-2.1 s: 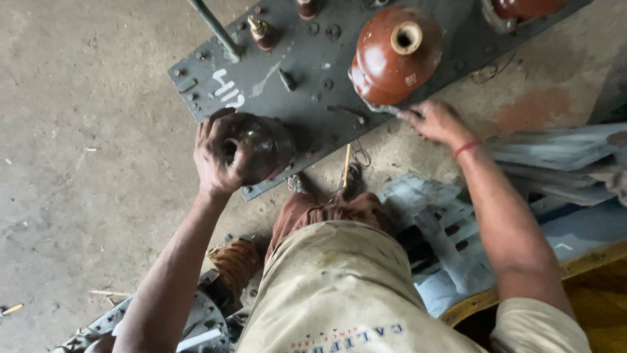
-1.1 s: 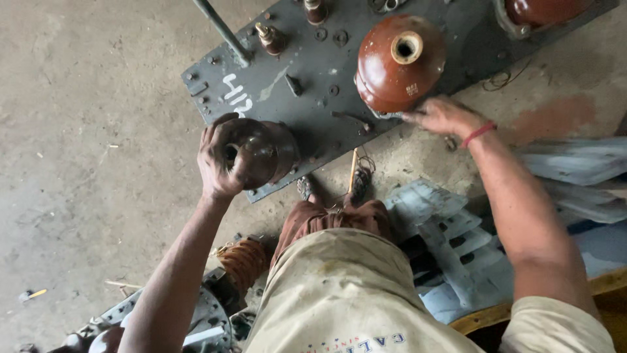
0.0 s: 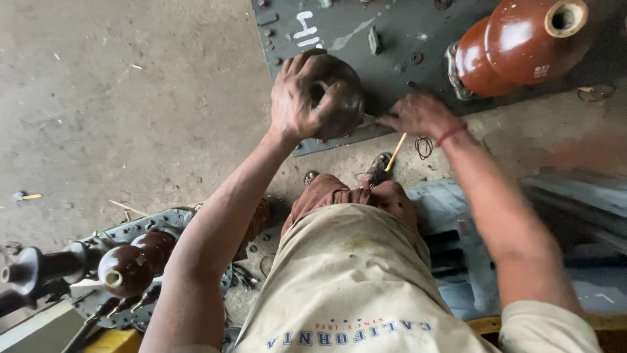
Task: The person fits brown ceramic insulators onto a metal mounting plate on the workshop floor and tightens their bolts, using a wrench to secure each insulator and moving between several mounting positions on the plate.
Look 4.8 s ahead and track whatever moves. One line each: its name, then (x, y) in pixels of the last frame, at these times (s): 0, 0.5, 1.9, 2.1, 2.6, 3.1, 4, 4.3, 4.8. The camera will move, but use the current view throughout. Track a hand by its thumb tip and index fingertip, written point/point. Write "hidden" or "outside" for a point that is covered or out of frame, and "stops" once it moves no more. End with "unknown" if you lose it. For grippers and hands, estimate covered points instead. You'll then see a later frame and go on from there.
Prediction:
small silver open-ended wrench: (380, 122) (356, 141) (383, 129) (375, 135) (369, 149) (362, 150) (373, 150) (359, 193) (377, 134)
right hand: (379, 120)/(391, 119) (356, 130)/(338, 139) (375, 126)/(397, 117) (364, 136)/(376, 138) (371, 157)/(369, 167) (350, 135)/(347, 150) (365, 155)/(374, 161) (359, 202)/(358, 189) (376, 131)/(396, 136)

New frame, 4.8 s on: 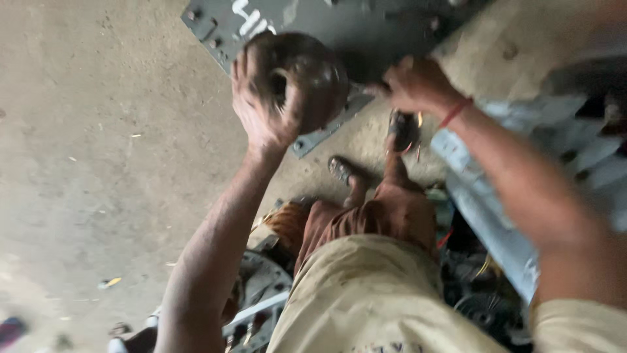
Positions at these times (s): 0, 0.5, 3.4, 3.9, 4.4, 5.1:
small silver open-ended wrench: (372, 89) (338, 168) (278, 143) (355, 133) (356, 146) (275, 114)
left hand: (296, 73)/(273, 40) (316, 78)/(289, 43) (350, 84)/(336, 50) unknown
right hand: (369, 87)/(394, 82) (354, 131)/(347, 133) (281, 128)/(278, 143) (355, 134)/(364, 153) (356, 142)/(365, 162) (248, 125)/(245, 138)

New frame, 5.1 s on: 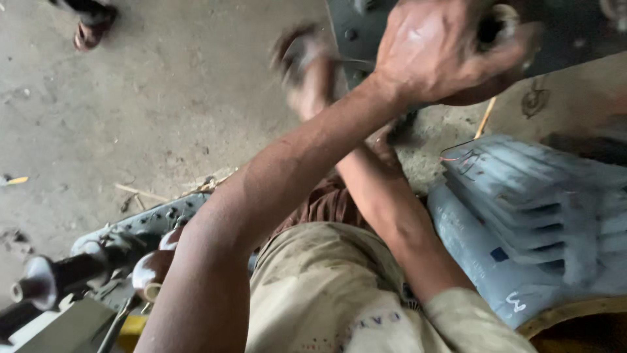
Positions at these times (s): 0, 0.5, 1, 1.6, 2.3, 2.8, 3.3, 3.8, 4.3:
small silver open-ended wrench: (333, 61) (430, 118) (440, 151) (313, 58) outside (473, 29) (456, 29) (455, 48) (483, 25)
left hand: (528, 41)/(516, 1) (494, 46)/(528, 17) (496, 50)/(529, 19) (519, 22)/outside (409, 9)/outside (418, 35)/(439, 13) (411, 45)/(428, 37) (424, 40)/(433, 30) (436, 43)/(433, 36)
right hand: (297, 60)/(287, 74) (438, 128)/(433, 140) (423, 137)/(420, 157) (275, 83)/(268, 90) (591, 20)/(566, 26) (487, 22)/(499, 28) (463, 28)/(475, 24) (461, 40)/(492, 55) (487, 21)/(526, 19)

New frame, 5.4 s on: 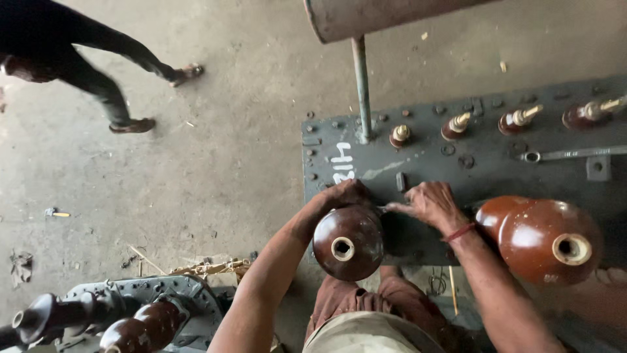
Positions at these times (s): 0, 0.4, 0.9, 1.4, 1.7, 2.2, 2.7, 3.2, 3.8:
small silver open-ended wrench: (394, 208) (391, 215) (373, 253) (354, 289) (352, 254) (340, 249) (337, 246) (332, 247) (327, 249)
left hand: (369, 208)/(377, 202) (358, 206)/(364, 202) (379, 215)/(384, 210) (369, 229)/(375, 221) (365, 229)/(371, 225) (360, 234)/(368, 227) (353, 234)/(361, 234) (309, 142)/(319, 139) (356, 242)/(380, 239)
right hand: (390, 207)/(413, 201) (396, 217)/(416, 207) (397, 275)/(400, 268) (348, 309)/(345, 310) (347, 264)/(342, 268) (329, 256)/(323, 258) (328, 252)/(323, 252) (392, 176)/(381, 171) (313, 255)/(306, 251)

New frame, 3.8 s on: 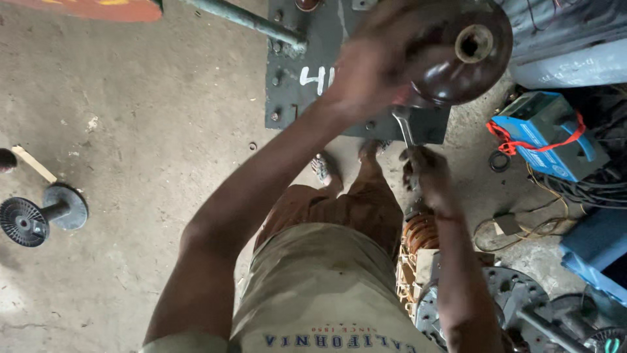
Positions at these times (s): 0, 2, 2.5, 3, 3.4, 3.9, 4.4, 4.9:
small silver open-ended wrench: (407, 135) (419, 122) (414, 121) (313, 83) (307, 99) (465, 180) (518, 123) (530, 102)
left hand: (423, 60)/(428, 20) (501, 59)/(510, 43) (511, 66)/(494, 64) unknown
right hand: (411, 152)/(404, 161) (431, 133)/(431, 144) (422, 128)/(427, 145) (335, 60)/(318, 57) (303, 120)/(310, 102) (459, 192)/(448, 205) (515, 144)/(505, 158) (533, 124)/(527, 138)

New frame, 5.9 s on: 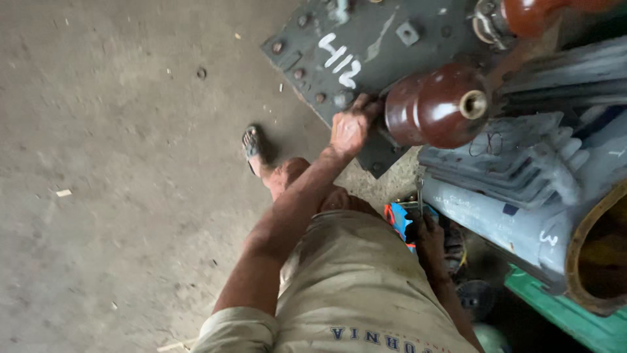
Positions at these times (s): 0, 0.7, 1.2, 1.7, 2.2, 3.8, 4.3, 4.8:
small silver open-ended wrench: (420, 199) (390, 216) (249, 245) (68, 288) hidden hidden hidden hidden
left hand: (374, 119)/(382, 105) (354, 120)/(368, 111) (376, 88)/(378, 82) (279, 230)/(288, 231) outside unknown
right hand: (418, 213)/(408, 219) (382, 218)/(368, 219) (243, 243)/(232, 234) (59, 288)/(75, 263) outside unknown

